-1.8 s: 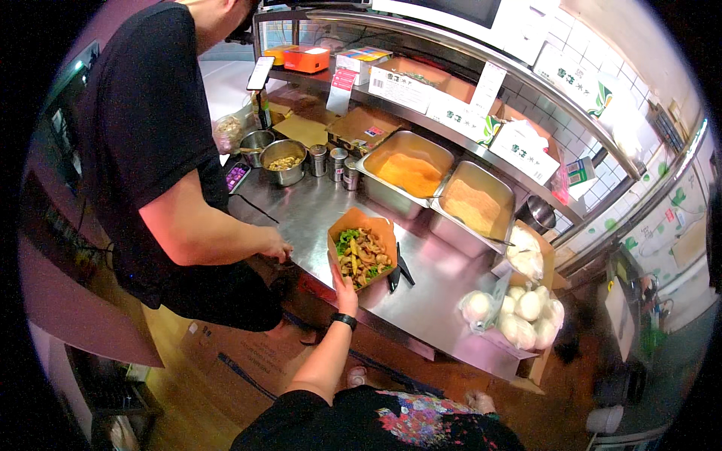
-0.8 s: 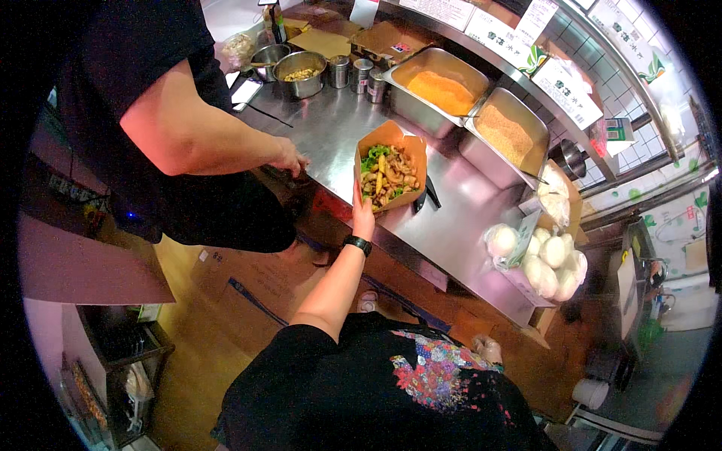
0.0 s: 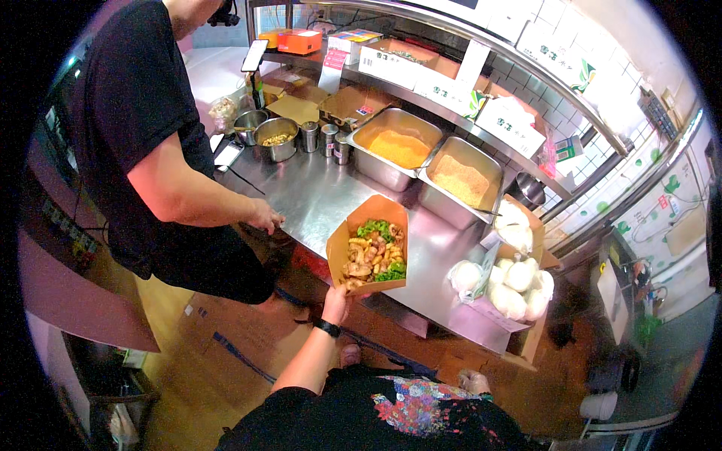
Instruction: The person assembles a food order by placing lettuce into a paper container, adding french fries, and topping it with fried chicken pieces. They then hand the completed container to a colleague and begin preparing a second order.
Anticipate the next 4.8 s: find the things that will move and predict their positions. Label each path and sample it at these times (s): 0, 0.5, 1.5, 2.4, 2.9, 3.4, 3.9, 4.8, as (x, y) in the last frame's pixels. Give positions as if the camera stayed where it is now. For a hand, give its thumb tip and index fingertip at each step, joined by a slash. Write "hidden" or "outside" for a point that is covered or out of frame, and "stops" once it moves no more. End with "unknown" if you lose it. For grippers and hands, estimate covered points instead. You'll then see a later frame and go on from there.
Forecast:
paper box of fried chicken, fries and lettuce: (369, 248) (402, 270) (433, 300) (427, 295) (440, 301) (447, 308) (460, 319) (494, 364)
left hand: (349, 282)/(356, 276) (367, 295)/(363, 275) (397, 312)/(398, 301) (392, 309)/(392, 299) (404, 312)/(405, 302) (410, 317)/(411, 306) (426, 329)/(428, 318) (464, 360)/(467, 354)
right hand: (461, 378)/(462, 376) (461, 377)/(462, 376) (464, 391)/(463, 390) (457, 392)/(456, 392) (460, 394)/(458, 393) (460, 398)/(458, 400) (461, 405)/(460, 403) (468, 428)/(471, 425)

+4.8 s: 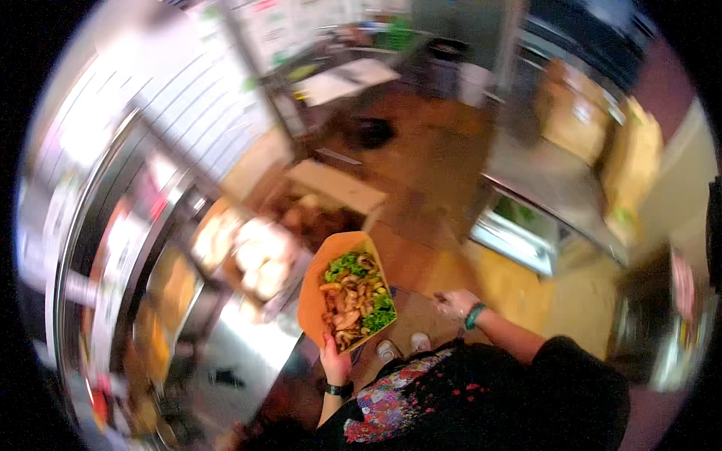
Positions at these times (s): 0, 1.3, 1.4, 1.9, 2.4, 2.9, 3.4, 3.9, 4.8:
paper box of fried chicken, fries and lettuce: (347, 292) (615, 307) (627, 318) (647, 345) (659, 370) (677, 361) (692, 332) stops
paper box with lettuce leaves only: hidden (626, 240) (626, 240) (626, 240) (626, 240) (626, 240) (626, 240) (626, 240) (597, 228)
left hand: (332, 334)/(331, 324) (591, 294)/(588, 301) (606, 303)/(603, 308) (634, 329)/(629, 333) (649, 356)/(647, 355) (673, 345)/(672, 340) (672, 309)/(669, 309) (660, 301)/(654, 298) (587, 244)/(580, 244)
right hand: (438, 306)/(439, 297) (596, 333)/(597, 328) (608, 341)/(610, 337) (627, 363)/(626, 361) (641, 383)/(640, 380) (662, 377)/(661, 376) (684, 349)/(682, 345) (681, 351)/(679, 355) (667, 373)/(666, 375)

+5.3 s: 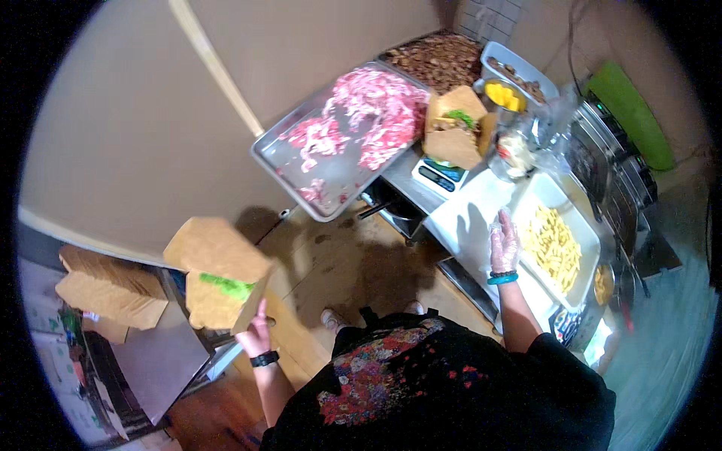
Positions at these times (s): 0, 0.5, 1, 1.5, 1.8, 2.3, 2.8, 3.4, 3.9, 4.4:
paper box with lettuce leaves only: (220, 278) (471, 231) (531, 219) (540, 214) (543, 214) (541, 215) (541, 212) (540, 208) (533, 205) (526, 207)
left hand: (236, 313)/(238, 299) (425, 265)/(429, 256) (481, 243)/(483, 240) (492, 228)/(496, 228) (495, 226)/(495, 229) (490, 224)/(489, 228) (491, 226)/(489, 226) (490, 228)/(489, 225) (481, 227)/(482, 223) (475, 222)/(475, 217)
right hand: (497, 229)/(503, 213) (544, 253)/(552, 243) (536, 259)/(548, 247) (537, 260)/(547, 257) (549, 256)/(547, 253) (596, 228)/(584, 218) (581, 200)/(576, 199) (580, 210)/(574, 206) (600, 210)/(585, 209) (545, 268)/(560, 246)

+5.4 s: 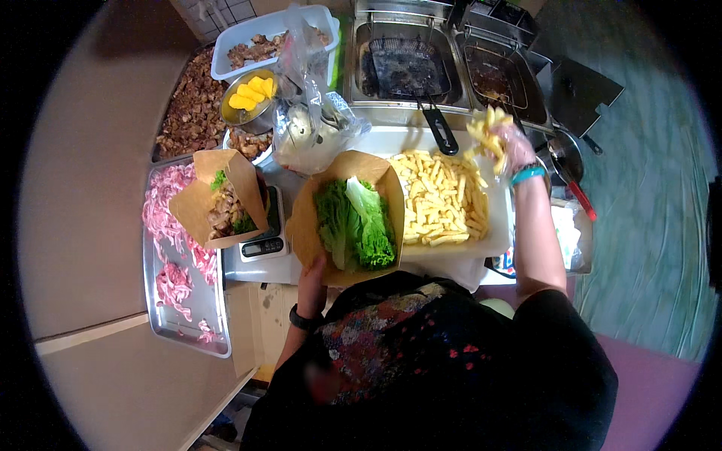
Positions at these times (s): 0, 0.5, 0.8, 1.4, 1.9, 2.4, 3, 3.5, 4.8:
paper box with lettuce leaves only: (350, 219) (355, 219) (356, 221) (355, 218) (357, 215) (364, 206) (367, 196) (362, 198) (356, 199)
wire fryer basket with slotted black handle: (407, 68) (407, 68) (407, 68) (407, 68) (407, 68) (400, 65) (416, 49) (410, 56) (408, 64)
wire fryer basket with dark handle: (498, 78) (498, 78) (498, 78) (498, 78) (498, 78) (498, 78) (498, 78) (498, 78) (513, 59)
handful of french fries: (489, 133) (420, 64) hidden hidden hidden hidden (413, 47) (405, 65) hidden
left hand: (319, 257)/(323, 246) (326, 260)/(327, 250) (330, 264)/(329, 257) (324, 257)/(326, 247) (332, 255)/(329, 245) (334, 252)/(335, 246) (336, 236)/(342, 237) (335, 239)/(338, 233) (329, 240)/(337, 237)
right hand: (492, 126)/(489, 117) (425, 46)/(432, 37) (467, 124)/(466, 115) (467, 149)/(471, 140) (448, 120)/(456, 117) (418, 110)/(411, 119) (440, 119)/(426, 125) (432, 114)/(421, 123) (555, 90)/(541, 86)

